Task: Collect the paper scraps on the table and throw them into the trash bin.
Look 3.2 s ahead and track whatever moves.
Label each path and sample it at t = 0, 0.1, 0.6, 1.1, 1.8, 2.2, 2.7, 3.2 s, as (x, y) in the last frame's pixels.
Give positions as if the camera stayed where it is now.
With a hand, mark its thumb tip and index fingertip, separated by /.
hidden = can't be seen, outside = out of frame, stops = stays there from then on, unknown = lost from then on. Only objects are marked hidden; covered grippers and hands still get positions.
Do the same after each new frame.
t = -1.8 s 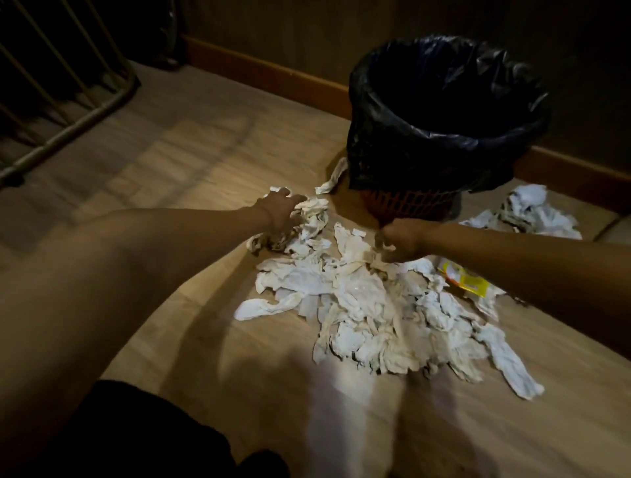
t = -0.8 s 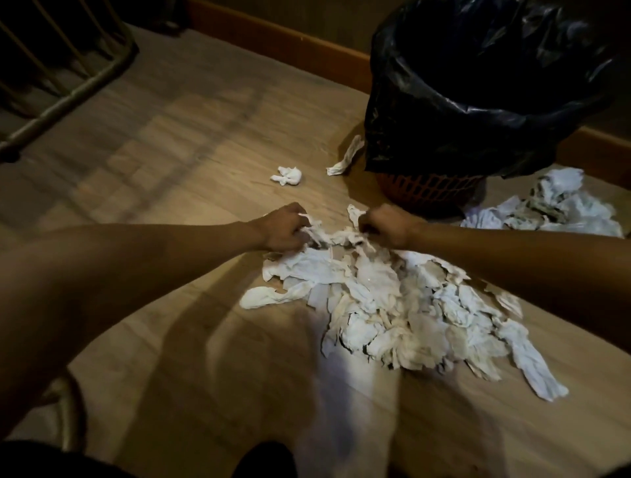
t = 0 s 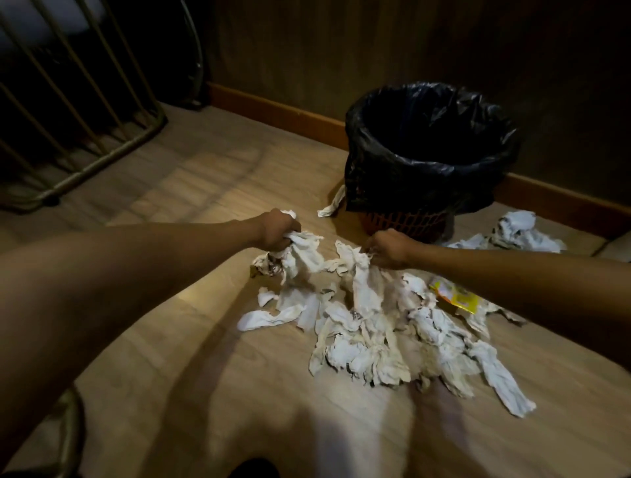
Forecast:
bunch of crumpled white tissues: (294, 254) (292, 244) (310, 189) (373, 96) (449, 155) hidden hidden hidden
bunch of crumpled white tissues: (357, 266) (354, 258) (404, 128) (451, 114) hidden hidden hidden hidden
bunch of white tissue strips: hidden hidden hidden hidden hidden hidden (331, 256) (328, 202)
left hand: (288, 241)/(295, 231) (283, 232)/(293, 219) (303, 177)/(303, 167) (361, 94)/(361, 70) (435, 110)/(449, 76) (328, 159)/(329, 149) (262, 234)/(264, 219) (278, 233)/(286, 216)
right hand: (374, 260)/(365, 254) (375, 243)/(369, 246) (430, 117)/(424, 107) (468, 101)/(493, 78) (545, 113)/(536, 117) (387, 207)/(387, 203) (343, 253)/(339, 246) (310, 228)/(315, 214)

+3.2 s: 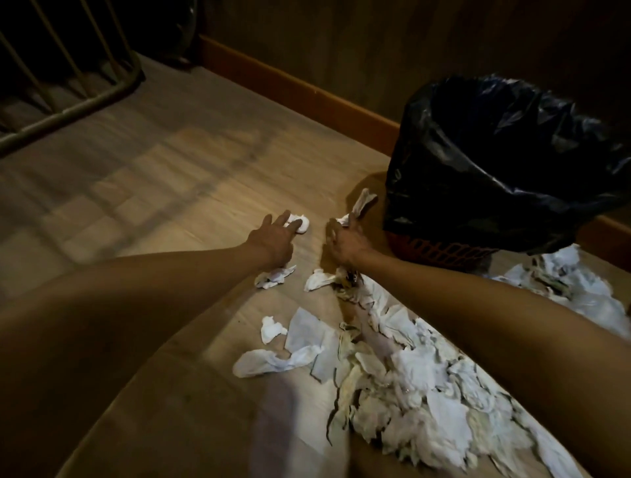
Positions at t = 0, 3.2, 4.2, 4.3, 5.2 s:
small wad of white tissues: (297, 224) (314, 357) (409, 146) (446, 124) hidden
bunch of white tissue strips: (353, 212) (387, 341) (523, 104) (536, 108) (550, 151)
left hand: (288, 245)/(298, 222) (305, 347)/(325, 328) (406, 164)/(390, 126) (433, 150)/(426, 108) (556, 104)/(545, 65)
right hand: (329, 241)/(333, 223) (424, 356)/(413, 348) (608, 118)/(602, 107) (620, 118)/(616, 115) outside

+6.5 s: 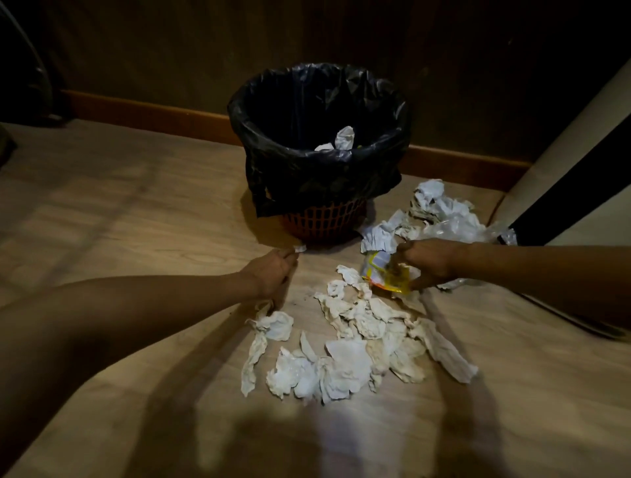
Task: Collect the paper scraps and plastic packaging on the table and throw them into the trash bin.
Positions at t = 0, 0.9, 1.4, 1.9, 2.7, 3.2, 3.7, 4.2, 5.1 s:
clump of white paper scraps: (291, 370) (282, 348) (292, 371) (317, 375) (346, 326) (305, 313) (287, 248) (272, 212) (266, 185)
yellow wrapper with tissues: (386, 273) (370, 288) (370, 290) (369, 292) (396, 283) (369, 294) (342, 232) (341, 95) (339, 129)
left hand: (287, 273)/(295, 251) (292, 349)/(293, 299) (256, 352)/(278, 343) (333, 384)/(313, 325) (335, 335)/(350, 294) (299, 318)/(300, 293) (280, 261)/(279, 235) (259, 226)/(250, 208) (249, 197)/(242, 176)
right hand: (410, 288)/(397, 269) (386, 326)/(368, 309) unknown

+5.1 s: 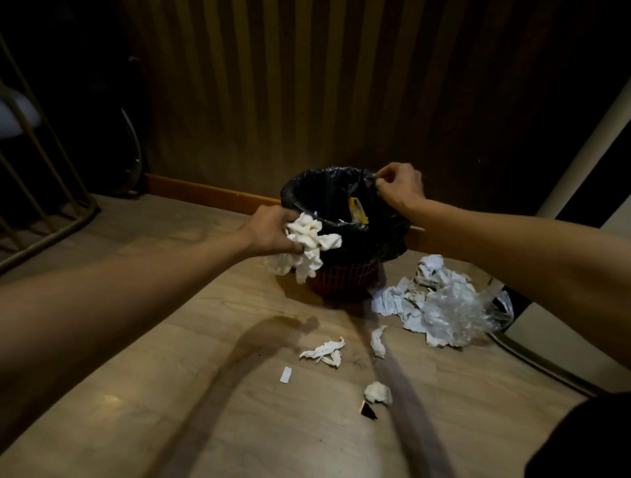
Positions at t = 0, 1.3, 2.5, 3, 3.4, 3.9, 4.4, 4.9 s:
clump of white paper scraps: (308, 244) hidden (325, 219) stops
handful of white paper scraps: (324, 352) (324, 352) (333, 347) (332, 363) (322, 348) (337, 325) (367, 319) (412, 306)
left hand: (302, 248)/(298, 235) (353, 229)/(348, 228) (319, 354)/(320, 355) (329, 360)/(332, 361) (324, 347)/(327, 337) (343, 325)/(340, 319) (372, 319)/(369, 312) (405, 316)/(409, 283)
right hand: (382, 180)/(379, 174) (411, 312)/(404, 302) (373, 373)/(358, 362) unknown

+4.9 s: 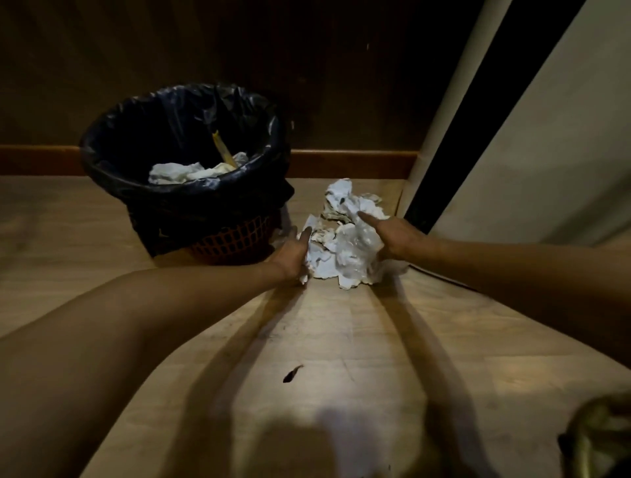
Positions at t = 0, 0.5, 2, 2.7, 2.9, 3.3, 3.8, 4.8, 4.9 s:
clear plastic bag: (360, 248) (386, 274) (386, 299) (367, 279) (368, 271) (379, 279) (404, 284) (416, 250) (406, 238)
handful of white paper scraps: (315, 254) (325, 262) (326, 302) (311, 262) (309, 273) (296, 315) (307, 354) (326, 262) (319, 254)
left hand: (309, 270)/(309, 228) (321, 273)/(318, 267) (324, 302)/(328, 290) (300, 267)/(295, 247) (303, 277)/(301, 259) (299, 320)/(297, 303) (289, 390)/(323, 345) (331, 265)/(336, 247) (324, 253)/(331, 232)
right hand: (380, 256)/(363, 213) (405, 278)/(402, 270) (383, 304)/(390, 293) (363, 273)/(365, 265) (363, 258)/(377, 222) (360, 272)/(370, 260) (388, 278)/(392, 263) (398, 237)/(403, 217) (391, 224)/(396, 203)

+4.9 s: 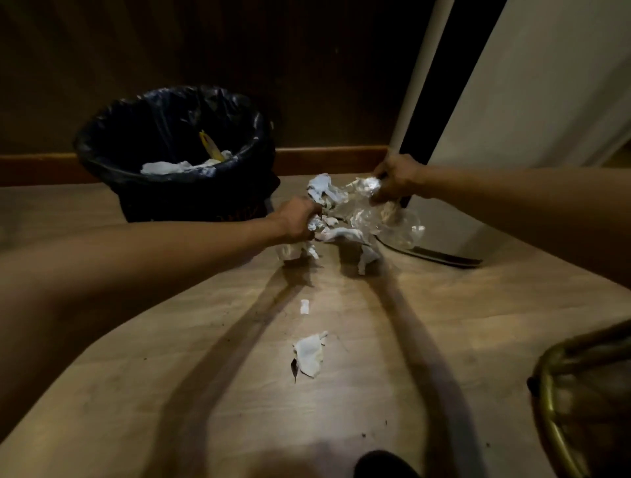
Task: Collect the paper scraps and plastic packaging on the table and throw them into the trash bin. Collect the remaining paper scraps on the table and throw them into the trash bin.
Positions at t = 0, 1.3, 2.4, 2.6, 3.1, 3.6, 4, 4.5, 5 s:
clear plastic bag: (385, 215) (190, 65) (186, 133) stops
handful of white paper scraps: (308, 237) (160, 154) stops
flat white paper scrap: (310, 354) (310, 354) (310, 354) (310, 354) (312, 355) (314, 330) (309, 317) (322, 257) (311, 256)
stained crumpled tissues: (327, 191) (327, 191) (327, 191) (327, 191) (327, 191) (327, 191) (336, 199) (331, 198) (334, 203)
left hand: (312, 235)/(318, 216) (129, 114)/(130, 93) (192, 134)/(191, 133) (247, 202)/(242, 198) (311, 342)/(319, 326) (319, 322)/(317, 313) (306, 312)/(305, 304) (319, 255)/(316, 238) (312, 254)/(306, 246)
right hand: (370, 203)/(374, 185) (195, 53)/(204, 27) (324, 157)/(323, 152) (345, 192)/(343, 186) (367, 266)/(361, 250) (363, 270)/(365, 267) (348, 236)/(351, 224) (347, 225)/(349, 217) (351, 233)/(352, 229)

